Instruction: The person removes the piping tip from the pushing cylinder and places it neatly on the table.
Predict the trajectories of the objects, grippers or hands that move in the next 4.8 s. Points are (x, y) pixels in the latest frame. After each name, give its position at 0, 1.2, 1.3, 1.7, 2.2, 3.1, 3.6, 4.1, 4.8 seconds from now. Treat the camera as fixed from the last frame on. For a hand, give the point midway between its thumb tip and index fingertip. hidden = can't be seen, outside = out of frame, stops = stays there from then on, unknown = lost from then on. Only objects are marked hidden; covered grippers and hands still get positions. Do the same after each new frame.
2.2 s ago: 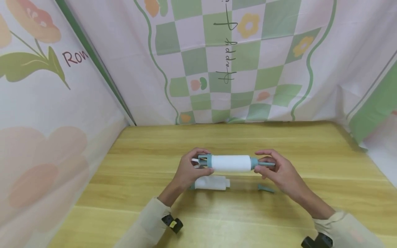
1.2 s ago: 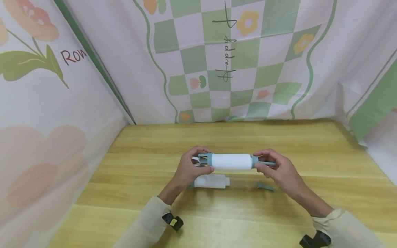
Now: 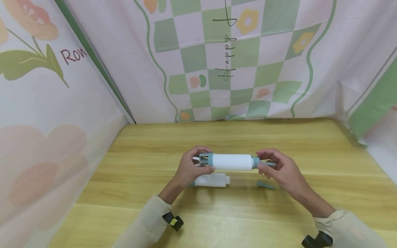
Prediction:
white piping cylinder with teal plunger end: (228, 161) (227, 162) (225, 161) (223, 157) (219, 144) (213, 144) (214, 145) (214, 147) (218, 157)
left hand: (221, 160) (218, 159) (218, 159) (215, 157) (210, 152) (207, 151) (208, 151) (208, 149) (215, 145)

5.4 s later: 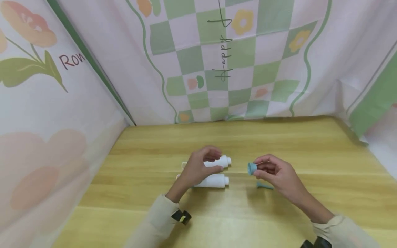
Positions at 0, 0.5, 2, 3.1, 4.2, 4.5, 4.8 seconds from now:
teal screw collar ring: (252, 168) (248, 172) (239, 174) (241, 178) (242, 178) (244, 177) (249, 175)
long thin teal piping tip: (262, 169) (257, 172) (250, 176) (245, 178) (244, 178) stops
left hand: (231, 161) (245, 171) (246, 175) (247, 179) (248, 180) (250, 179) (250, 177)
right hand: (263, 168) (258, 171) (260, 177) (256, 179) (253, 179) (254, 177) (258, 175)

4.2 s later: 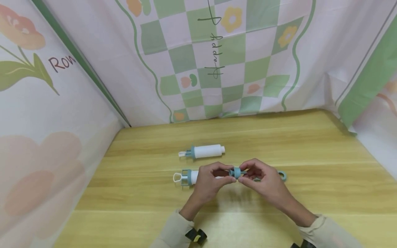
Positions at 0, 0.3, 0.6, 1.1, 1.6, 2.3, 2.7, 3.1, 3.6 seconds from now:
teal screw collar ring: (238, 172) (240, 172) (244, 170) (260, 160) (271, 153) (278, 144) (276, 144) (273, 147) (273, 150)
long thin teal piping tip: (239, 172) (238, 172) (238, 171) (239, 160) (243, 147) (251, 138) (253, 142) (254, 147) (255, 149)
left hand: (244, 174) (245, 173) (245, 171) (244, 163) (247, 149) (255, 141) (256, 145) (258, 149) (257, 152)
right hand: (248, 173) (249, 171) (253, 169) (269, 161) (281, 153) (286, 143) (283, 143) (279, 146) (279, 150)

